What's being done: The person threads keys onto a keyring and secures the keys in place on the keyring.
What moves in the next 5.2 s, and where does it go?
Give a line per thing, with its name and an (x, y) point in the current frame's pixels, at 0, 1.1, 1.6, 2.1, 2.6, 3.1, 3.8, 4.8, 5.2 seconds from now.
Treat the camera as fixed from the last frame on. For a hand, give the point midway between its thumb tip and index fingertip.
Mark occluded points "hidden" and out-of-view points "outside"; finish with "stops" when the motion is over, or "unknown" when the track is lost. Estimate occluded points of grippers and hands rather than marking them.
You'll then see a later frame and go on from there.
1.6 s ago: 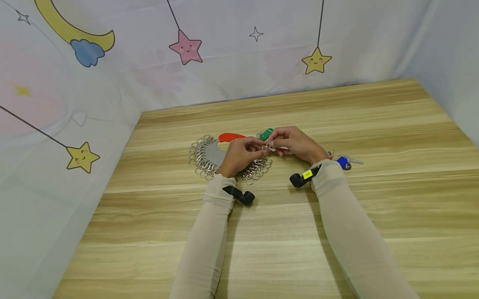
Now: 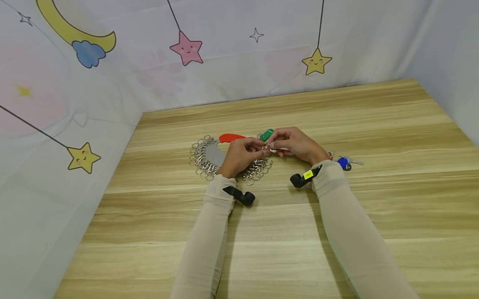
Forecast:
silver key with red tag: (275, 149) (274, 151) (274, 151) (274, 152) (280, 146) (282, 143) (289, 141) stops
silver key with red tag: hidden hidden hidden hidden hidden hidden (326, 158) (323, 157) (329, 122)
left hand: (263, 149) (263, 150) (262, 150) (263, 150) (259, 148) (263, 150) (267, 162) (266, 153) (266, 151)
right hand: (265, 144) (265, 146) (264, 147) (265, 148) (268, 147) (274, 142) (332, 98) (325, 149) (323, 114)

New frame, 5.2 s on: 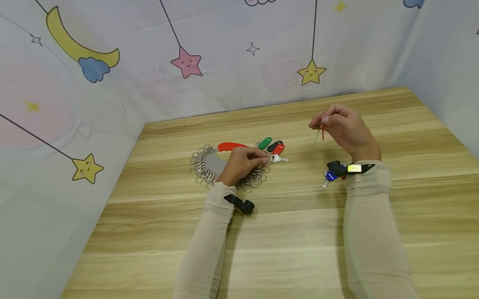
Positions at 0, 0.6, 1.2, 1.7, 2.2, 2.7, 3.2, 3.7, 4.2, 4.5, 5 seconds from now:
silver key with red tag: (320, 130) (300, 144) (280, 157) (277, 153) (277, 152) (277, 152) (277, 152) (275, 153) stops
right hand: (316, 122) (283, 137) (267, 155) (265, 158) (265, 158) (265, 158) (265, 159) (264, 158) (264, 159) (263, 158) (262, 156)

